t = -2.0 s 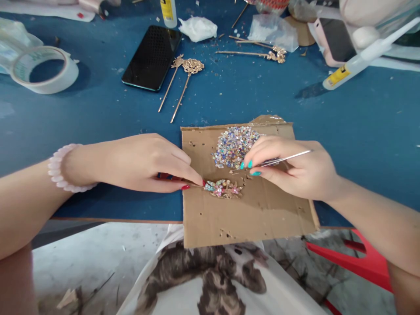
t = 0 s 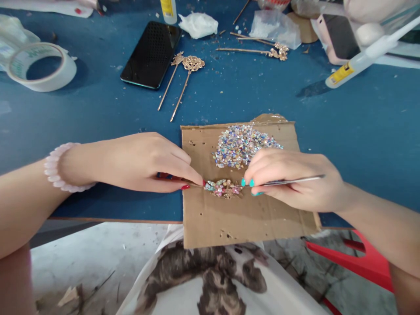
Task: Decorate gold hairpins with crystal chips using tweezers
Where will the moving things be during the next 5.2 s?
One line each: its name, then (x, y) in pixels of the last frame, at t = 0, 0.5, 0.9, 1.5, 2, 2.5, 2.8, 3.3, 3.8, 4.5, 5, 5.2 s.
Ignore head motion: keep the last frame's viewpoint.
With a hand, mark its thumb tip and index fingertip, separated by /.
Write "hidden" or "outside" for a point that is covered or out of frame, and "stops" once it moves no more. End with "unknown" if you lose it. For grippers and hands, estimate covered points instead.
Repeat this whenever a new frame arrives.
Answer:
metal tweezers: (282, 182) (280, 179) (280, 180) (278, 159) (276, 152) (275, 153) (276, 153) (286, 172) (284, 181) (283, 180) stops
right hand: (250, 187)/(252, 194) (250, 186)/(254, 192) (250, 185)/(254, 191) (250, 164)/(253, 167) (250, 157)/(250, 160) (248, 157)/(249, 160) (249, 157)/(251, 161) (252, 178)/(256, 184) (249, 188)/(253, 192) stops

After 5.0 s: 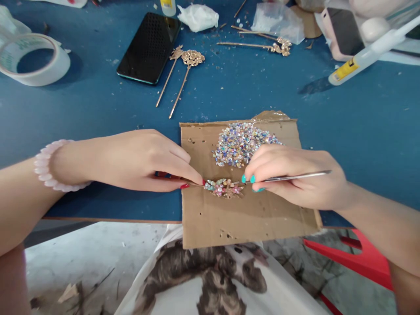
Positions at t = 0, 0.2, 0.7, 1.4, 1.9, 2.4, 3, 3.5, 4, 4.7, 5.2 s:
jeweled gold hairpin: (217, 187) (217, 187) (217, 187) (220, 181) (220, 181) (222, 158) (218, 117) (223, 134) (223, 138) (223, 141) (223, 143)
metal tweezers: (283, 179) (283, 178) (283, 176) (314, 140) (316, 114) (308, 123) (297, 131) (299, 134) (302, 136) stops
left hand: (186, 182)/(204, 186) (186, 182)/(204, 186) (186, 182)/(203, 186) (185, 176)/(201, 177) (185, 174)/(203, 175) (182, 158)/(203, 160) (183, 130)/(198, 129) (185, 141)/(205, 137) (184, 145)/(207, 141) (185, 147)/(204, 144) (186, 147)/(206, 145)
right hand: (251, 185)/(255, 191) (250, 184)/(255, 190) (250, 185)/(255, 187) (270, 151)/(275, 153) (280, 130)/(281, 127) (279, 134)/(280, 134) (274, 141)/(273, 143) (273, 143)/(273, 144) (275, 146)/(275, 147) stops

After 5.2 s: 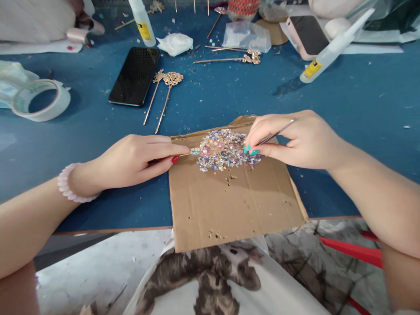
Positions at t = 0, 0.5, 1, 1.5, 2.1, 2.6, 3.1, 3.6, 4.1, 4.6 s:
jeweled gold hairpin: (205, 150) (206, 158) (207, 162) (208, 163) (208, 163) (208, 164) (208, 164) (208, 164) (208, 164) (207, 172)
metal tweezers: (268, 137) (289, 128) (274, 134) (274, 146) (274, 153) (275, 157) (276, 158) (275, 161) (279, 157) (277, 128)
left hand: (172, 158)/(191, 153) (172, 163)/(193, 160) (172, 167)/(195, 163) (172, 168)/(197, 164) (174, 168)/(196, 164) (175, 168)/(197, 165) (174, 169)/(197, 165) (175, 168)/(197, 164) (175, 168)/(194, 164) (172, 174)/(193, 169)
right hand: (249, 146)/(249, 150) (257, 151)/(259, 148) (242, 147)/(245, 146) (240, 153)/(245, 159) (240, 156)/(243, 164) (242, 157)/(241, 168) (241, 159)/(241, 169) (242, 160)/(243, 168) (243, 157)/(243, 166) (252, 140)/(254, 143)

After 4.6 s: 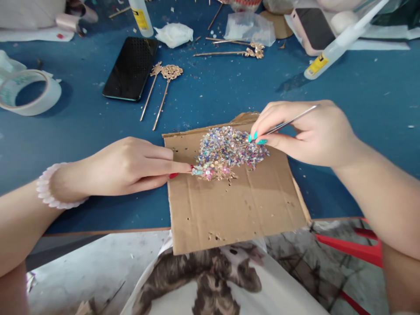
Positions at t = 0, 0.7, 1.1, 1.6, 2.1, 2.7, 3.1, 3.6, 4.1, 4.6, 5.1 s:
metal tweezers: (282, 125) (274, 134) (274, 133) (296, 129) (274, 156) (270, 160) (274, 161) (275, 161) (276, 157) (282, 131) (279, 131)
right hand: (255, 138)/(257, 141) (251, 145)/(252, 146) (250, 144)/(252, 147) (253, 150)/(257, 149) (237, 166)/(242, 172) (236, 167)/(241, 173) (239, 167)/(242, 175) (238, 167)/(242, 175) (239, 164)/(244, 174) (258, 140)/(259, 144) (257, 140)/(258, 144)

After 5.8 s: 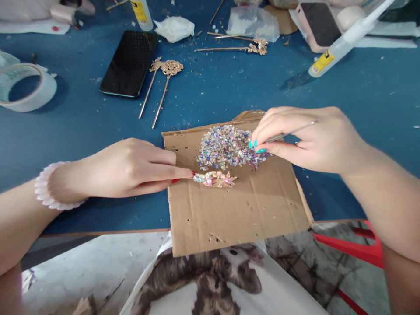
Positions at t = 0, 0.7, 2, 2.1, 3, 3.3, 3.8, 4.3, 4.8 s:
metal tweezers: (282, 135) (284, 129) (290, 164) (286, 165) (285, 176) (286, 178) (282, 177) (283, 174) (284, 173)
right hand: (257, 145)/(258, 149) (258, 139)/(259, 143) (245, 170)/(251, 180) (243, 170)/(249, 180) (241, 181)/(246, 183) (242, 179)/(248, 187) (237, 181)/(245, 183) (240, 178)/(244, 182) (242, 178)/(246, 180)

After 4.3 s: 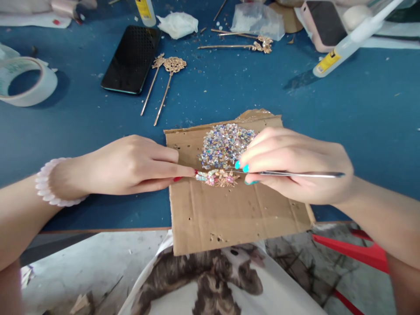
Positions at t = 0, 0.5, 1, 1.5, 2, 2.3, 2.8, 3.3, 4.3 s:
metal tweezers: (287, 173) (289, 173) (287, 172) (288, 173) (288, 173) (292, 168) (295, 120) (291, 125) (283, 135)
right hand: (244, 177)/(248, 181) (245, 177)/(250, 179) (243, 176)/(246, 178) (244, 176)/(249, 178) (244, 176)/(250, 180) (246, 171)/(250, 179) (266, 133)/(266, 136) (266, 137)/(267, 140) (258, 146)/(259, 150)

